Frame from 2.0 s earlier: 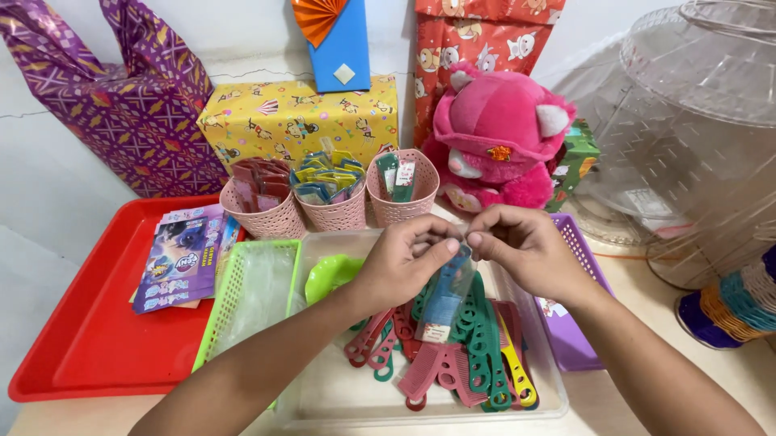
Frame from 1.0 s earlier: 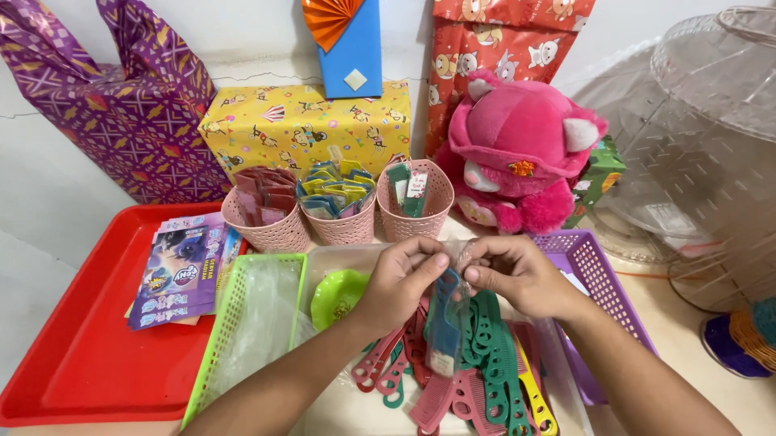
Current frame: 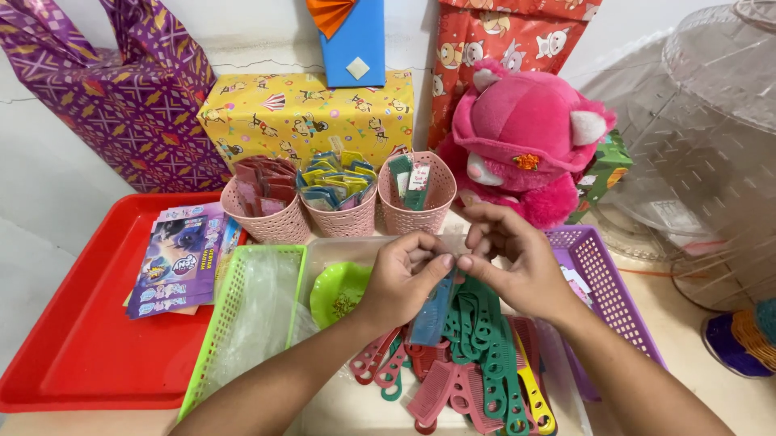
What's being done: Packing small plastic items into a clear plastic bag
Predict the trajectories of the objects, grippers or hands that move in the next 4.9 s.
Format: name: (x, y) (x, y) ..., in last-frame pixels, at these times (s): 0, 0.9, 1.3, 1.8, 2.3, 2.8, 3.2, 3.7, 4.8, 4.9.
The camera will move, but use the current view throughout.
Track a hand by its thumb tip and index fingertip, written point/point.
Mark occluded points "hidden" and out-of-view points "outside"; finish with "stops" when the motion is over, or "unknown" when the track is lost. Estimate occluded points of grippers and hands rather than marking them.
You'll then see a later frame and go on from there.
blue comb in a clear labeled bag: (435, 303) (401, 326) (391, 325) (386, 323) (392, 334) (410, 308) (438, 282) (418, 317) stops
left hand: (455, 256)/(454, 251) (458, 279)/(464, 271) (452, 297)/(453, 292) (450, 288)/(455, 281) (453, 283)/(456, 281) (454, 265)/(461, 277) (466, 288)/(459, 269) (445, 253)/(453, 257) (460, 281)/(458, 266) (457, 278)/(456, 263)
right hand: (457, 264)/(465, 213) (459, 294)/(434, 248) (455, 299)/(442, 287) (456, 282)/(448, 282) (458, 274)/(455, 276) (461, 267)/(452, 263) (463, 269)/(476, 281) (464, 261)/(471, 274) (467, 268)/(471, 267) (474, 263)/(473, 263)

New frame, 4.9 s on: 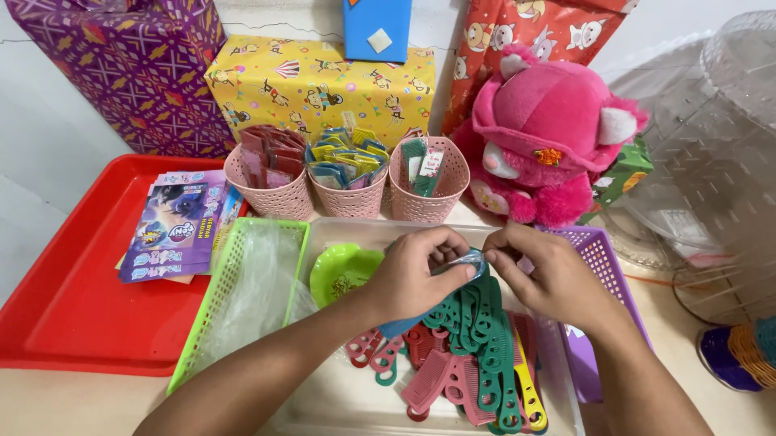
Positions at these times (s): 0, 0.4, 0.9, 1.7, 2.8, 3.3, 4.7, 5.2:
blue comb in a clear labeled bag: (422, 308) (418, 307) (441, 321) (426, 311) (330, 261) (341, 266) (443, 316) (440, 316)
left hand: (470, 271)/(470, 256) (466, 251)/(469, 260) (477, 282)/(484, 271) (469, 263)/(471, 263) (340, 199)/(341, 198) (348, 201)/(351, 199) (469, 275)/(475, 267) (466, 272)/(472, 269)
right hand: (490, 256)/(488, 257) (478, 261)/(470, 260) (481, 273)/(485, 277) (473, 261)/(474, 261) (361, 280)/(361, 279) (365, 264)/(366, 265) (474, 263)/(476, 265) (475, 271)/(474, 278)

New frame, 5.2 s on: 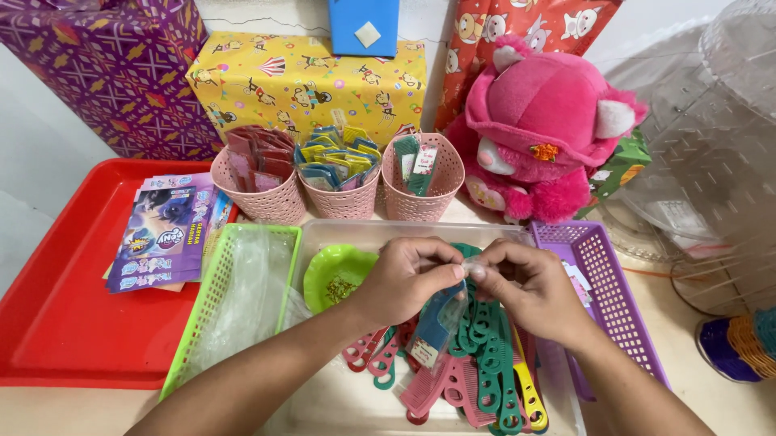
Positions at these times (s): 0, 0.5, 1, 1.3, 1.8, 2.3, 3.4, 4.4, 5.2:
blue comb in a clear labeled bag: (438, 320) (437, 319) (431, 331) (430, 328) (432, 322) (442, 328) (428, 327) (412, 330) (427, 321)
left hand: (463, 273)/(469, 270) (462, 278)/(471, 276) (463, 287)/(472, 286) (461, 285)/(469, 283) (461, 270)/(465, 268) (466, 269)/(470, 269) (460, 271)/(466, 280) (466, 276)/(455, 291) (470, 281)/(464, 289)
right hand: (472, 272)/(472, 279) (473, 281)/(470, 285) (476, 287)/(479, 287) (475, 283)/(475, 283) (490, 263)/(492, 269) (472, 270)/(469, 267) (471, 277)/(465, 268) (475, 287)/(475, 281) (475, 288)/(489, 284)

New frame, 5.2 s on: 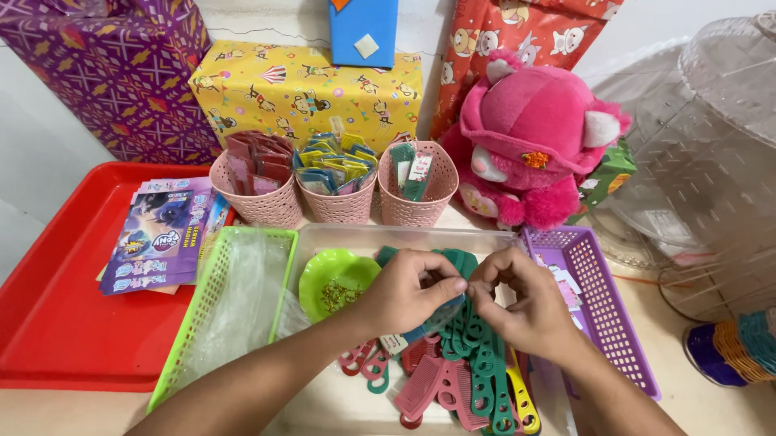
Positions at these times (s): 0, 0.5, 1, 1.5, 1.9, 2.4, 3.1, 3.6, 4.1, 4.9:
blue comb in a clear labeled bag: (424, 322) (415, 322) (412, 325) (406, 330) (403, 331) (409, 331) (415, 327) (415, 328) (416, 334) hidden
left hand: (466, 283)/(461, 292) (452, 270)/(456, 277) (450, 267)/(455, 276) (451, 269)/(456, 280) (451, 270)/(455, 282) (449, 265)/(455, 273) (449, 259)/(455, 265) (449, 258)/(456, 266) (450, 264)/(456, 273) (465, 274)/(469, 286)
right hand: (472, 290)/(485, 286) (474, 277)/(486, 252) (462, 274)/(461, 273) (461, 275)/(458, 273) (460, 279)/(459, 276) (459, 279)/(456, 278) (459, 279)/(458, 277) (460, 279)/(455, 277) (462, 273)/(461, 274) (474, 277)/(478, 289)

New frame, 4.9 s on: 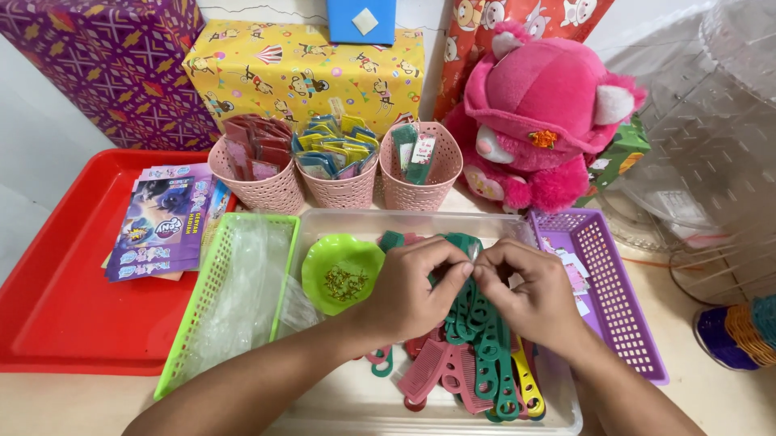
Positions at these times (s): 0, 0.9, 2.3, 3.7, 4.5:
blue comb in a clear labeled bag: hidden (419, 326) (437, 304) (458, 230) (360, 145)
left hand: (465, 260)/(470, 272) (456, 252)/(461, 262) (454, 244)/(460, 247) (430, 212)/(417, 184) (355, 186)/(352, 148)
right hand: (476, 263)/(479, 275) (472, 258)/(471, 259) (460, 269)/(462, 237) (491, 288)/(494, 293) (380, 193)/(376, 169)

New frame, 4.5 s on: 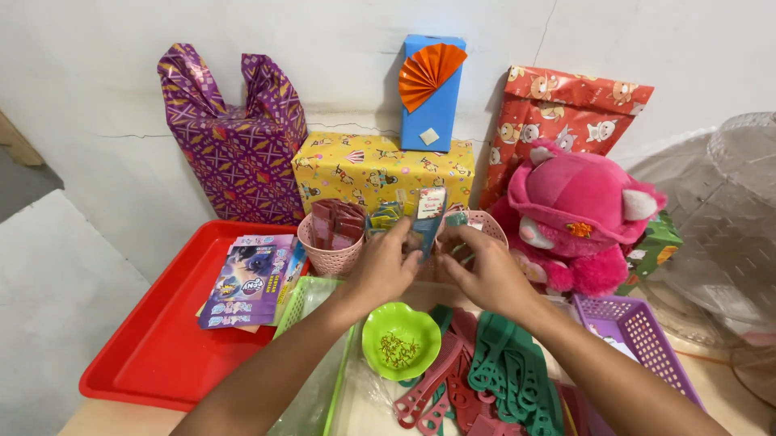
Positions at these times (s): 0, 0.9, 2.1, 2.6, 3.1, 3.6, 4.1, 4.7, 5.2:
blue comb in a clear labeled bag: (426, 224) (419, 188) (402, 234) (409, 233) (408, 233) (408, 235) (396, 237) (381, 241) (381, 241)
left hand: (418, 256)/(418, 226) (410, 218)/(412, 193) (406, 236)/(406, 230) (409, 238)/(408, 225) (411, 234)/(410, 228) (407, 238)/(407, 234) (417, 246)/(408, 244) (386, 291)/(389, 275) (347, 338)/(348, 337)
right hand: (441, 262)/(438, 243) (424, 198)/(448, 137) (418, 236)/(412, 226) (420, 235)/(413, 221) (418, 230)/(414, 223) (418, 235)/(415, 231) (420, 244)/(424, 240) (392, 270)/(390, 263) (355, 344)/(358, 331)

